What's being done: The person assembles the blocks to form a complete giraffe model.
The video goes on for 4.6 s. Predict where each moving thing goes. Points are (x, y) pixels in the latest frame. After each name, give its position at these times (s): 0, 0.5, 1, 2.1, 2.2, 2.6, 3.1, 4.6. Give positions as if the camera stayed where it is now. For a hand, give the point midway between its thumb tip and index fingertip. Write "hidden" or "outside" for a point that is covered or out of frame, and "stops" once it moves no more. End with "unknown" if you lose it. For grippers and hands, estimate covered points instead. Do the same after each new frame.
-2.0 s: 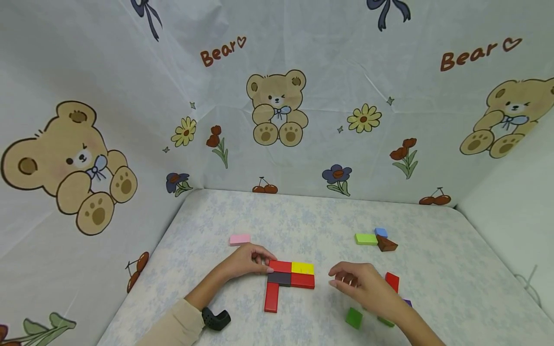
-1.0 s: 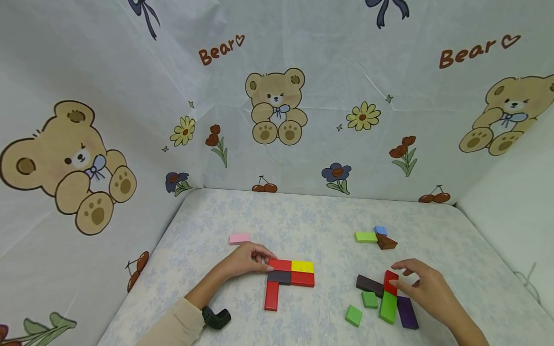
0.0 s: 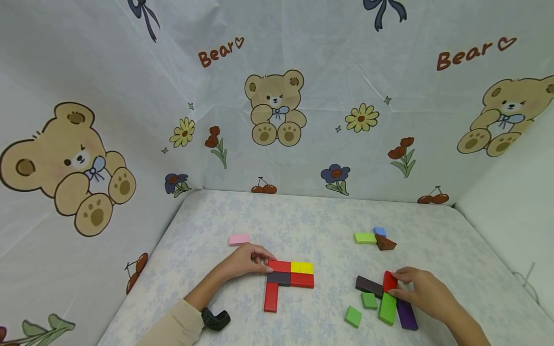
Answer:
red rectangular block: (390, 282) (389, 278) (385, 270) (338, 293) (333, 295) (322, 306) (316, 307) (311, 301)
right hand: (395, 286) (396, 284) (392, 277) (343, 299) (339, 301) (327, 313) (321, 313) (314, 308)

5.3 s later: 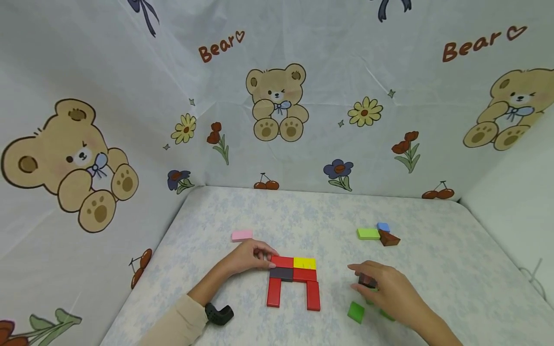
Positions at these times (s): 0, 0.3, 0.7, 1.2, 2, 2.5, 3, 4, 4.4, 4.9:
small green square block: (357, 311) (357, 311) (357, 311) (356, 310) (305, 326) (283, 332) (280, 322) (274, 315) stops
right hand: (354, 280) (366, 290) (359, 312) (358, 317) (305, 332) (282, 337) (282, 329) (281, 324) stops

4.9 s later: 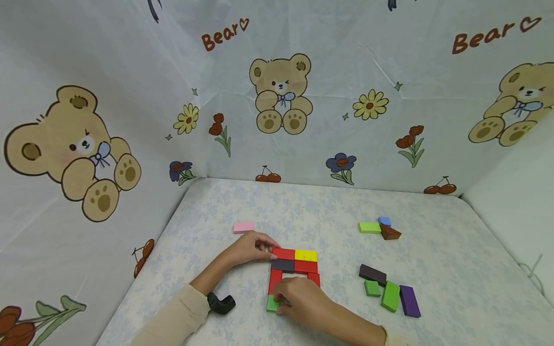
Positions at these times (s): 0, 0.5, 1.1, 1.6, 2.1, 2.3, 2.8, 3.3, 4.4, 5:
small green square block: (372, 288) (372, 288) (372, 288) (372, 288) (372, 288) (373, 289) (373, 293) (359, 298) (334, 312) (321, 312)
right hand: (280, 313) (292, 310) (337, 291) (364, 285) (372, 292) (374, 296) (377, 301) (363, 304) (339, 318) (329, 319)

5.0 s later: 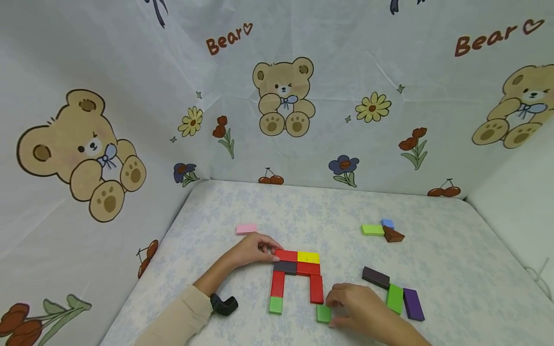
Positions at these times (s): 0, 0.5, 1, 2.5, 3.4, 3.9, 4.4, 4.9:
dark brown rectangular block: (376, 278) (376, 278) (376, 278) (376, 278) (376, 278) (376, 278) (375, 276) (365, 269)
right hand: (332, 321) (330, 317) (329, 317) (331, 318) (333, 312) (368, 278) (379, 282) (370, 268)

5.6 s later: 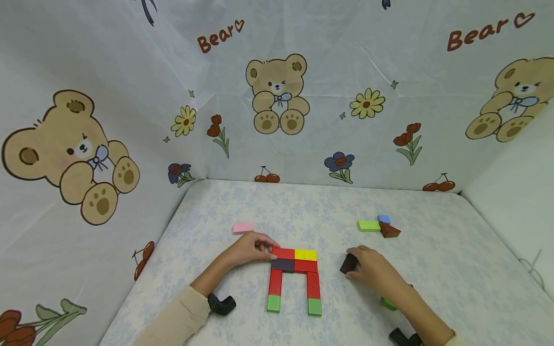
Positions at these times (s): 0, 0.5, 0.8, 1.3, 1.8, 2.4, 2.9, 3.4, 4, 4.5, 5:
dark brown rectangular block: (349, 263) (337, 261) (333, 259) (326, 257) stops
long green rectangular block: (388, 304) (388, 304) (388, 304) (388, 304) (388, 304) (388, 304) (388, 304) (388, 304) (388, 304) (392, 292) (375, 269)
right hand: (351, 267) (341, 265) (335, 263) (328, 261) (329, 260) (328, 261) (330, 259) (363, 245) (391, 287) (390, 299) (374, 271)

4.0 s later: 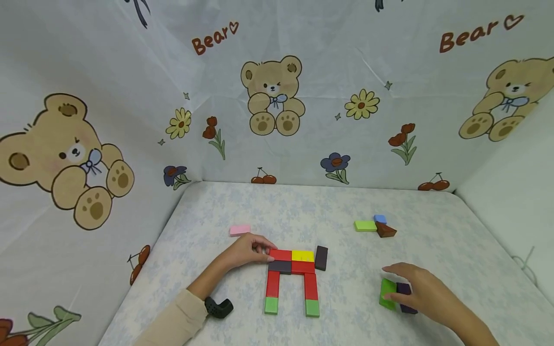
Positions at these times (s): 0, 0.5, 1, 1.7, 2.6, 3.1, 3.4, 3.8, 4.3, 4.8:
long green rectangular block: (388, 293) (388, 292) (371, 270) (343, 240) (334, 236) (330, 236) (328, 236) stops
right hand: (388, 287) (387, 298) (371, 271) (345, 242) (338, 232) (333, 234) (332, 235) (329, 236) (328, 237) (335, 232)

